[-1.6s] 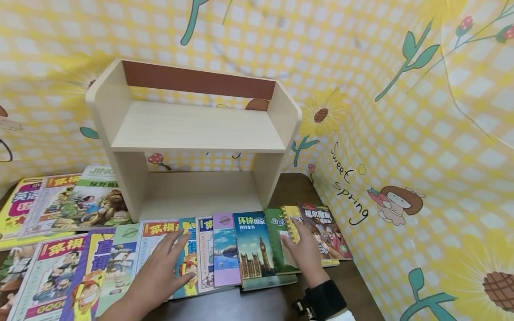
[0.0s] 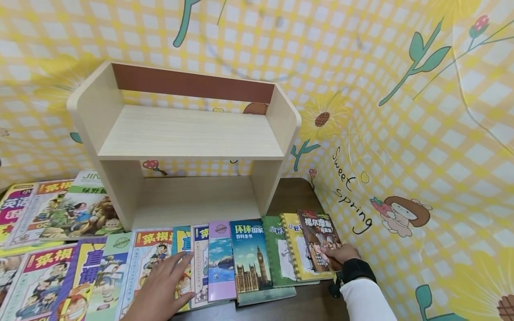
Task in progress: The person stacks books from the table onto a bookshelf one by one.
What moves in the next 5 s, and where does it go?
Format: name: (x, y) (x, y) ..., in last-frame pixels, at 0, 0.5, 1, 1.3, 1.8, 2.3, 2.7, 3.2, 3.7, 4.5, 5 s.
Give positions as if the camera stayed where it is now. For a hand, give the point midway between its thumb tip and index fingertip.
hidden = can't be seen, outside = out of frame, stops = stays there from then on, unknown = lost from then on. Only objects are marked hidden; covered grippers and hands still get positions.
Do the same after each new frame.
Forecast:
dark red illustrated detective book: (322, 241) (322, 246) (323, 248) (320, 249) (281, 257) (236, 273) (216, 280) (207, 278) (202, 265) (195, 214) (195, 192)
left hand: (189, 272) (191, 273) (189, 274) (190, 274) (187, 272) (177, 263) (169, 267) (166, 271) (161, 261) (152, 224) (153, 200)
right hand: (322, 249) (318, 254) (329, 256) (331, 251) (295, 249) (253, 251) (238, 252) (229, 245) (229, 228) (247, 203) (239, 201)

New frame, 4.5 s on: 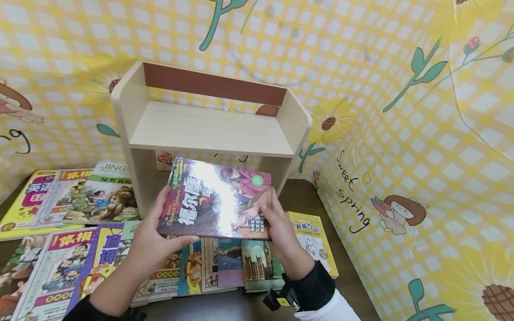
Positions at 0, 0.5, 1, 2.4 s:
dark red illustrated detective book: (217, 198) (218, 179) (217, 162) (217, 135)
left hand: (177, 207) (178, 186) (179, 167) (185, 137)
right hand: (259, 194) (253, 192) (248, 172) (238, 144)

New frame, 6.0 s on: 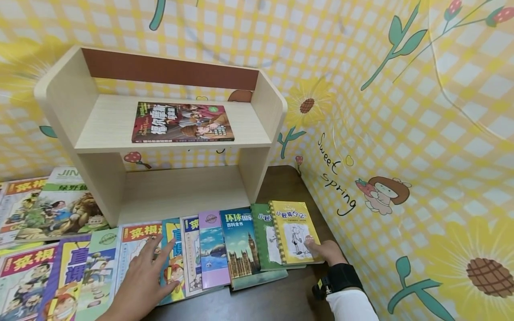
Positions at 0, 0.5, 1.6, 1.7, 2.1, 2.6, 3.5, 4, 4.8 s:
yellow Wimpy Kid book: (296, 232) (295, 233) (299, 231) (299, 230) (273, 241) (223, 261) (204, 269) (200, 264) (188, 234)
left hand: (172, 261) (173, 268) (171, 268) (170, 268) (172, 269) (170, 267) (158, 266) (155, 262) (142, 250)
right hand: (304, 246) (303, 247) (308, 235) (308, 233) (286, 235) (240, 246) (224, 245) (227, 226) (231, 221)

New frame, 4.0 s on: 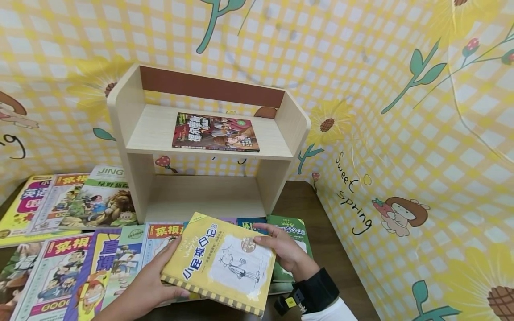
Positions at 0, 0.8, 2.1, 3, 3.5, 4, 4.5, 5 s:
yellow Wimpy Kid book: (220, 262) (213, 232) (209, 226) (207, 210) (207, 211) (207, 208) (208, 202) (208, 198)
left hand: (179, 256) (170, 243) (171, 237) (179, 215) (184, 217) (187, 217) (188, 210) (186, 205)
right hand: (245, 231) (251, 224) (236, 234) (225, 216) (221, 216) (222, 215) (223, 210) (222, 207)

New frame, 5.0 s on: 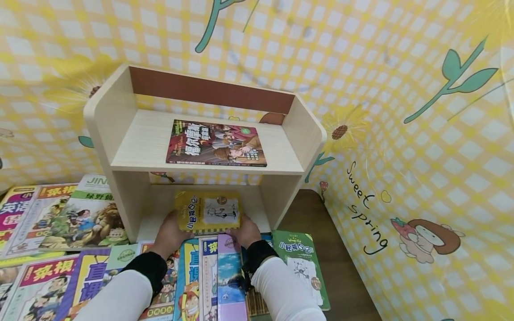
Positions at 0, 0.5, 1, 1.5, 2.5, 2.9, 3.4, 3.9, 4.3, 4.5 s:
left hand: (183, 220) (182, 220) (183, 218) (164, 231) (163, 292) (169, 304) (169, 309) stops
right hand: (223, 220) (224, 220) (228, 219) (252, 238) (306, 278) (301, 284) unknown

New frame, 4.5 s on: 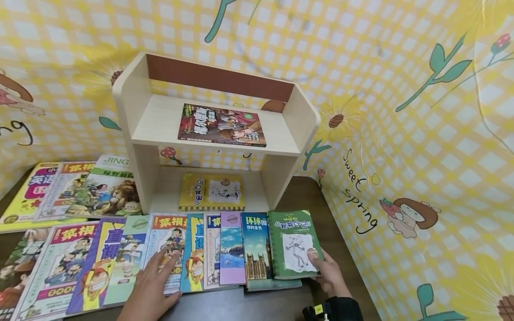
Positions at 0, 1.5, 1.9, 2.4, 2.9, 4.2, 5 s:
green Wimpy Kid book: (295, 244) (220, 267) (217, 265) (214, 245) (216, 232) (221, 164) (225, 143)
left hand: (177, 273) (177, 256) (176, 254) (174, 245) (174, 238) (180, 173) (188, 147)
right hand: (304, 249) (238, 246) (237, 241) (252, 215) (255, 219) (259, 179) (257, 154)

